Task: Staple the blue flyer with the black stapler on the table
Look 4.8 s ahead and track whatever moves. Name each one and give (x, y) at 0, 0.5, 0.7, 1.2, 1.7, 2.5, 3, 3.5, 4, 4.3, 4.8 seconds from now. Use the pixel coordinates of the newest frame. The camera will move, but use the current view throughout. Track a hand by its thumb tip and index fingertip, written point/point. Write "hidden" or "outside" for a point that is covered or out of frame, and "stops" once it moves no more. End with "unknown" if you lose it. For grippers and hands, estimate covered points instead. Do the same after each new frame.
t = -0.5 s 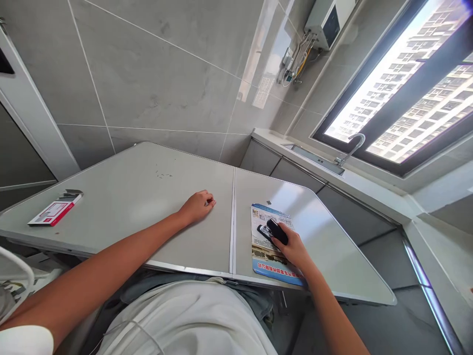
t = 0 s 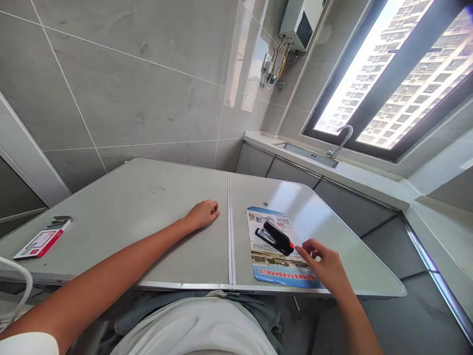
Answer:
blue printed flyer: (277, 247) (281, 247) (279, 247) (268, 244) (266, 241) (252, 244) (223, 242) (197, 240) (199, 238) stops
small strip of staples: (265, 204) (265, 204) (265, 202) (234, 187) (197, 190) (199, 194) stops
left hand: (219, 212)/(217, 214) (254, 210)/(254, 211) (251, 209)/(250, 210) (233, 216)/(233, 218) (230, 217)/(230, 221) (221, 210)/(221, 214) (204, 204)/(205, 207) (187, 204)/(187, 203) (181, 203)/(181, 202) (184, 199)/(189, 197) (194, 203)/(199, 201)
right hand: (296, 247)/(301, 255) (284, 215)/(280, 214) (268, 203)/(264, 200) (233, 189)/(232, 190) (194, 191)/(196, 186) (280, 268)/(271, 263) (239, 275)/(234, 278) (200, 280)/(200, 284) (217, 266)/(215, 268) (229, 218)/(236, 227) (231, 231)/(233, 238)

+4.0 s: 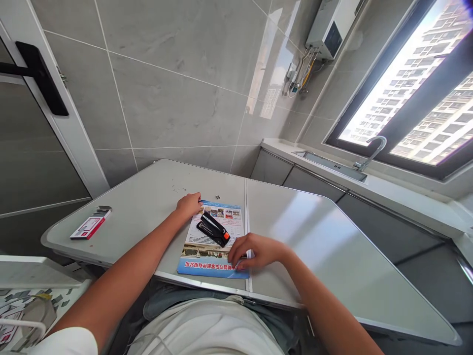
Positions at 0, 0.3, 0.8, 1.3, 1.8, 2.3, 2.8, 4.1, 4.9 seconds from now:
blue printed flyer: (217, 240) (217, 239) (218, 239) (219, 237) (241, 247) (246, 248) stops
black stapler with orange tip: (214, 229) (214, 229) (214, 229) (214, 229) (214, 229) (239, 237) (242, 231) (241, 230) (237, 228)
left hand: (200, 204)/(200, 203) (204, 200)/(208, 199) (212, 205)/(217, 203) (214, 203)/(218, 203) (235, 210)/(239, 209) (229, 225)/(232, 226) (230, 240)/(228, 232) (229, 240)/(225, 234) (229, 228)/(234, 222)
right hand: (237, 269)/(234, 271) (247, 223)/(253, 233) (249, 236)/(249, 243) (250, 257)/(244, 258) (274, 268)/(267, 268) (251, 244)/(252, 231) (249, 236)/(250, 227) (249, 235)/(251, 228) (252, 236)/(240, 233)

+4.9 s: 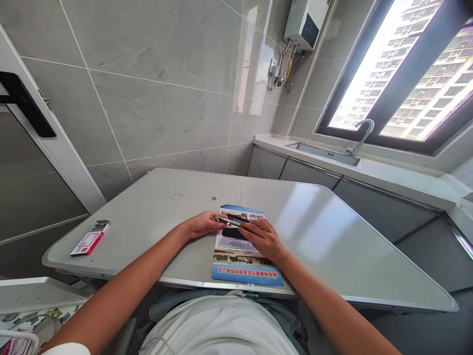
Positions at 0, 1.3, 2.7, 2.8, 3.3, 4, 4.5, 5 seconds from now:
black stapler with orange tip: (235, 227) (246, 231) (245, 233) (245, 233) (245, 233) (239, 228) stops
left hand: (225, 227)/(231, 221) (225, 212)/(226, 213) (212, 208)/(217, 201) (212, 207)/(218, 198) (209, 210)/(213, 212) (227, 224)/(232, 223) (226, 225)/(230, 225) (226, 229)/(228, 232)
right hand: (248, 233)/(237, 231) (246, 234)/(247, 226) (272, 205)/(272, 206) (270, 204)/(271, 205) (267, 207)/(267, 210) (240, 234)/(240, 228) stops

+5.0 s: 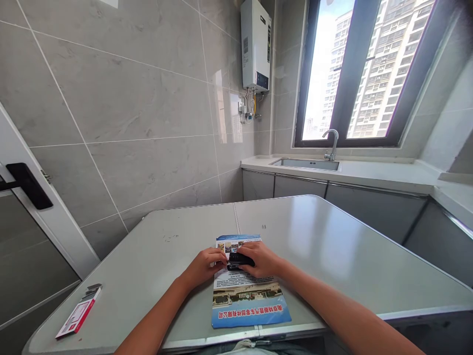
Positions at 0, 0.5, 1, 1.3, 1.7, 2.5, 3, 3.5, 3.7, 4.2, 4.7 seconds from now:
black stapler with orange tip: (241, 260) (245, 251) (241, 262) (245, 251) (283, 238) (281, 255) (278, 260) (270, 246) stops
left hand: (225, 265)/(227, 267) (223, 260)/(229, 254) (225, 263)/(225, 264) (228, 257)/(226, 255) (237, 281)/(242, 266) (237, 283)/(242, 269) stops
right hand: (241, 267)/(240, 261) (243, 256)/(241, 247) (239, 269)/(236, 258) (243, 256)/(241, 247) (279, 241)/(280, 238) (276, 264)/(272, 257) (274, 273)/(268, 264) (265, 252)/(257, 242) stops

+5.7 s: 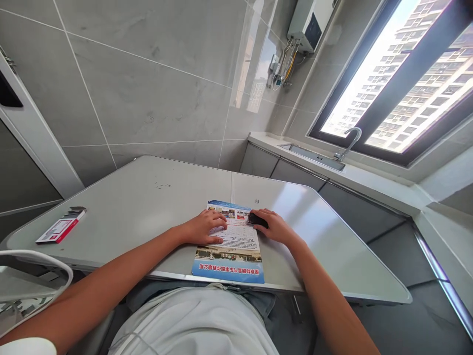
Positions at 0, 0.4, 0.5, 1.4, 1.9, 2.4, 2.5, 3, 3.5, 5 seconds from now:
blue printed flyer: (230, 242) (230, 242) (230, 242) (267, 247) (265, 244) (266, 242) (265, 241) (261, 234) (263, 231) (204, 231)
black stapler with orange tip: (258, 220) (272, 208) (266, 205) (265, 235) (268, 228) (268, 228) (268, 228) (268, 228) (268, 228) (201, 219)
small strip of staples: (256, 201) (256, 201) (256, 201) (256, 201) (256, 201) (257, 199) (252, 193) (228, 189) (202, 186) (202, 186)
left hand: (222, 242)/(226, 231) (223, 233)/(230, 221) (222, 222)/(228, 212) (217, 220)/(222, 221) (247, 201)/(249, 202) (256, 200)/(256, 200) (249, 195)/(249, 194) (205, 185)/(206, 185) (236, 209)/(236, 212) (187, 202)/(190, 203)
right hand: (257, 225)/(250, 215) (277, 213)/(278, 213) (267, 212)/(269, 212) (265, 240)/(265, 234) (271, 245)/(286, 235) (271, 252)/(278, 238) (272, 252)/(277, 237) (271, 243)/(271, 227) (268, 245)/(269, 229) (202, 224)/(202, 219)

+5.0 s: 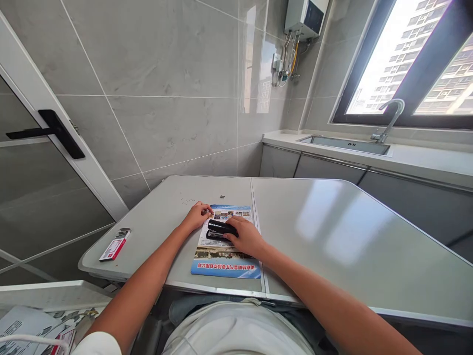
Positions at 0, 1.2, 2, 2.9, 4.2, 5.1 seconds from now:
black stapler with orange tip: (222, 231) (227, 230) (232, 217) (231, 229) stops
left hand: (210, 213)/(213, 214) (217, 209)/(219, 211) (214, 205)/(221, 209) (215, 206)/(219, 202) (224, 215)/(221, 212) (212, 211)/(216, 209)
right hand: (226, 235)/(225, 229) (230, 236)/(228, 222) (244, 219)/(231, 220) (235, 236)/(235, 226) (227, 235)/(219, 221) (275, 204)/(276, 202)

